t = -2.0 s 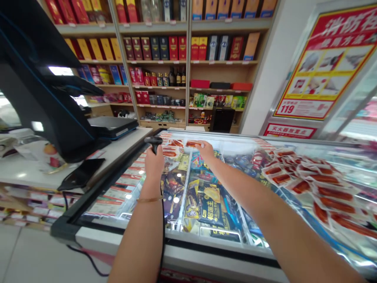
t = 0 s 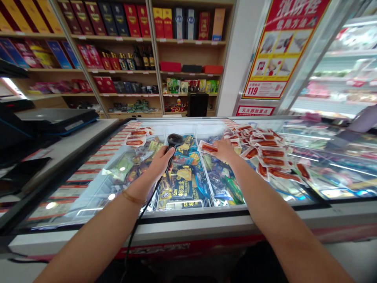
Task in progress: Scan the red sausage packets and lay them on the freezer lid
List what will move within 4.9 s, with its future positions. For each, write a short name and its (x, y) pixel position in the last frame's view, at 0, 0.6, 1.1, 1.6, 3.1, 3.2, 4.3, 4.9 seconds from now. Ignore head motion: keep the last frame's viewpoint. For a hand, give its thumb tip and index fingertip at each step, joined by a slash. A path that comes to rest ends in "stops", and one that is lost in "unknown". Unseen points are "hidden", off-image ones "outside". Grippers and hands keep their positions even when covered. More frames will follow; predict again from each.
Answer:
black handheld barcode scanner: (174, 141) (182, 142) (184, 144) (124, 128) (171, 142) (171, 142) (174, 141) (181, 142)
red sausage packet: (209, 148) (205, 138) (205, 138) (173, 134) hidden hidden hidden hidden
left hand: (177, 147)/(173, 152) (180, 151)/(179, 154) (181, 153)/(180, 157) (130, 132)/(132, 137) (173, 145)/(171, 151) (172, 144)/(170, 151) (175, 146)/(172, 151) (179, 151)/(176, 155)
right hand: (211, 153)/(212, 148) (205, 143)/(207, 137) (205, 143)/(206, 137) (178, 140)/(174, 132) (210, 147)/(215, 141) (205, 147)/(210, 142) (206, 147)/(206, 143) (205, 142)/(206, 137)

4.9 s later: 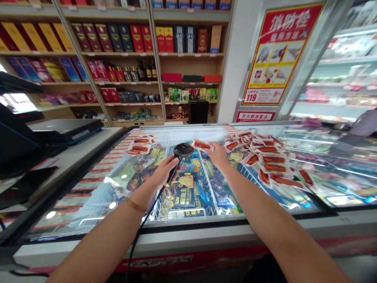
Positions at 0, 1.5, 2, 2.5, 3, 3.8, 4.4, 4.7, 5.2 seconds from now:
black handheld barcode scanner: (183, 150) (120, 141) (166, 146) (173, 148) (177, 149) (179, 149) stops
red sausage packet: (203, 145) (137, 137) hidden hidden hidden hidden hidden hidden hidden
red sausage packet: hidden hidden hidden hidden (212, 149) (209, 150) (202, 145) stops
left hand: (181, 159)/(178, 163) (126, 143)/(130, 148) (167, 149)/(166, 155) (175, 154)/(173, 158) (178, 156)/(175, 160) (178, 157)/(177, 159) (181, 159)/(179, 162) stops

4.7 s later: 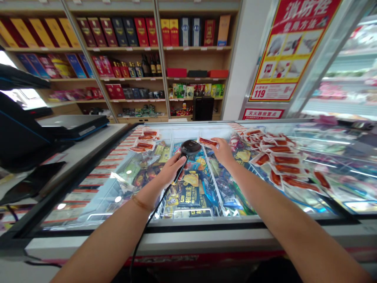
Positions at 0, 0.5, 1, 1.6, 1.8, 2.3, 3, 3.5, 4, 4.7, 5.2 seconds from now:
black handheld barcode scanner: (189, 149) (188, 148) (144, 135) (118, 135) (131, 136) (179, 146) (182, 148) (183, 148) (184, 149) (186, 147) (191, 149)
red sausage packet: (208, 142) (208, 143) (177, 137) (140, 137) (145, 141) hidden hidden hidden hidden hidden hidden
red sausage packet: hidden hidden hidden hidden hidden hidden hidden (232, 156) (231, 158) (214, 144) (212, 143)
left hand: (188, 157)/(185, 162) (188, 157)/(185, 161) (149, 140)/(150, 145) (128, 136)/(130, 141) (135, 137)/(138, 142) (182, 151)/(180, 156) (184, 153)/(180, 158) (185, 154)/(181, 159) (186, 155)/(182, 159) (186, 155)/(185, 157) (190, 158)/(188, 160)
right hand: (211, 145)/(210, 140) (211, 145)/(210, 140) (187, 140)/(184, 135) (152, 143)/(150, 140) (162, 144)/(160, 140) (224, 153)/(224, 148) (233, 159)/(233, 157) (228, 160)/(233, 156) (234, 165)/(236, 158) (217, 149)/(216, 143) (217, 149)/(214, 142)

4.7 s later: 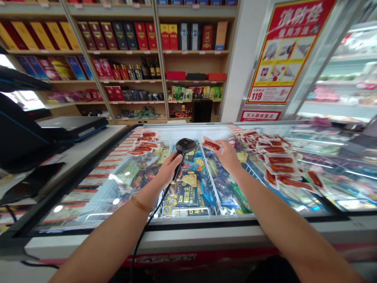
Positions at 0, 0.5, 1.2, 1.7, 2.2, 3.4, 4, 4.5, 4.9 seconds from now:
black handheld barcode scanner: (184, 147) (189, 149) (185, 148) (116, 135) (122, 137) (175, 143) (181, 146) (186, 148) (185, 148)
red sausage packet: (211, 145) (210, 144) (208, 146) (161, 135) (149, 139) hidden hidden hidden hidden
red sausage packet: hidden hidden hidden hidden hidden (248, 136) (208, 154) (205, 155) (208, 151)
left hand: (184, 155)/(183, 158) (188, 158)/(186, 160) (185, 155)/(182, 161) (126, 136)/(130, 139) (130, 138)/(132, 142) (178, 146)/(176, 151) (185, 151)/(182, 156) (189, 154)/(186, 158) (188, 153)/(185, 157)
right hand: (215, 150)/(214, 143) (214, 150)/(211, 142) (212, 152)/(210, 144) (165, 139)/(162, 133) (156, 144)/(152, 135) (253, 139)/(253, 140) (210, 147)/(210, 144) (202, 160)/(207, 152) (208, 155)/(212, 142)

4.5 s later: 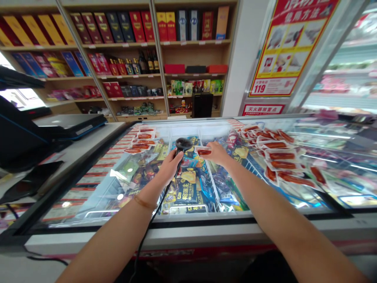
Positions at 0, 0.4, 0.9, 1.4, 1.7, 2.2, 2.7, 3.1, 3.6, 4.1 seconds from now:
red sausage packet: (204, 152) (206, 147) (212, 139) (215, 139) (215, 140) (216, 141) (216, 142) (213, 141) (209, 139) (214, 137)
right hand: (201, 157)/(205, 149) (207, 151)/(211, 138) (210, 142)/(214, 138) (212, 142)/(213, 135) (209, 142)/(213, 137) (210, 145)/(213, 138) (210, 143)/(215, 138) (208, 146)/(211, 139) (204, 142)/(208, 139) (208, 136)/(211, 137)

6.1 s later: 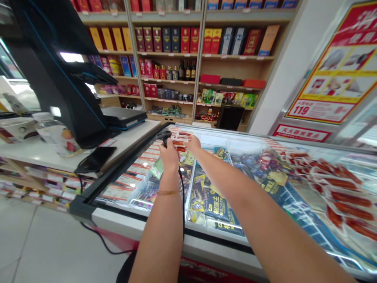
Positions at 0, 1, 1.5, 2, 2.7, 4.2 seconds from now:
black handheld barcode scanner: (164, 137) (237, 156) (233, 157) (233, 157) (234, 158) (238, 158)
red sausage packet: hidden hidden (336, 175) (302, 167) (258, 157) (258, 156)
left hand: (169, 138)/(171, 143) (239, 163)/(230, 166) (237, 162)/(228, 166) (237, 162)/(229, 167) (238, 164)/(229, 168) (240, 166)/(231, 169)
right hand: (183, 143)/(184, 140) (333, 173)/(349, 183) (331, 181)/(334, 174) unknown

